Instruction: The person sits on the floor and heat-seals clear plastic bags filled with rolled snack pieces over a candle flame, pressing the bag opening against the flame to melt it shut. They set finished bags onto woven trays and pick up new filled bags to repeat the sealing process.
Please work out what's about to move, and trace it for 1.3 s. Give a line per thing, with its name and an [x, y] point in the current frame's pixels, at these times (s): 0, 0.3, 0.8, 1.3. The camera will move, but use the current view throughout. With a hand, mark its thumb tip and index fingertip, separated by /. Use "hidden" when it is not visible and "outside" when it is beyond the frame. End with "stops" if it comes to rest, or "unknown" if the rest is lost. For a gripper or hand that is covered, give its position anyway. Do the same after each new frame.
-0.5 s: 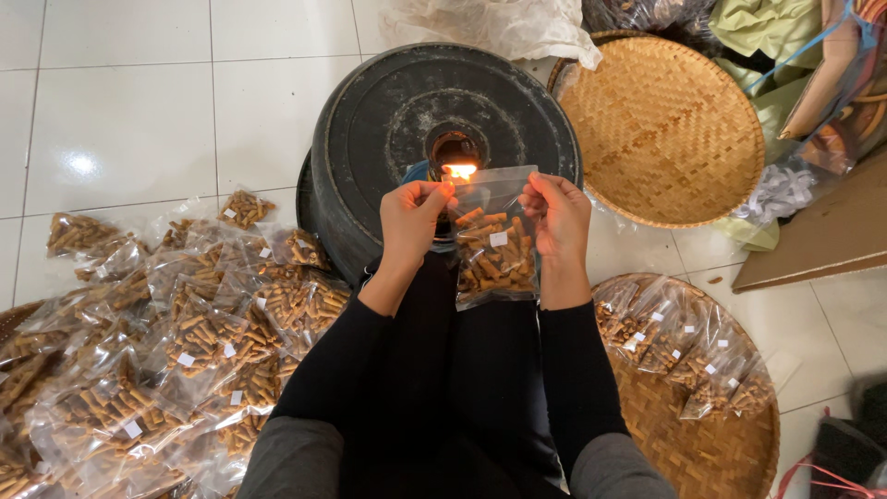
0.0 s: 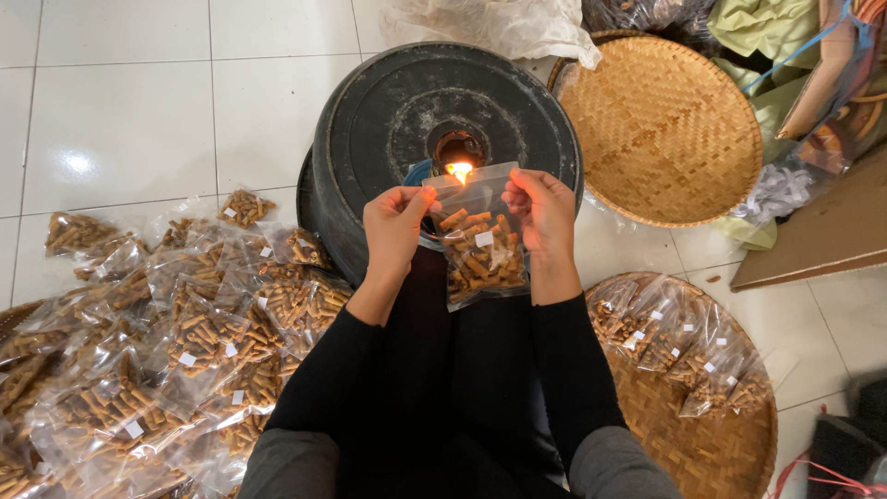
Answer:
clear plastic bag of rolled snacks: [482, 238] [474, 239] [454, 246] [440, 277]
left hand: [427, 189]/[432, 192] [418, 194]/[422, 198] [393, 204]/[397, 207] [382, 234]/[387, 231]
right hand: [520, 172]/[518, 176] [511, 172]/[508, 176] [484, 175]/[481, 178] [483, 216]/[482, 215]

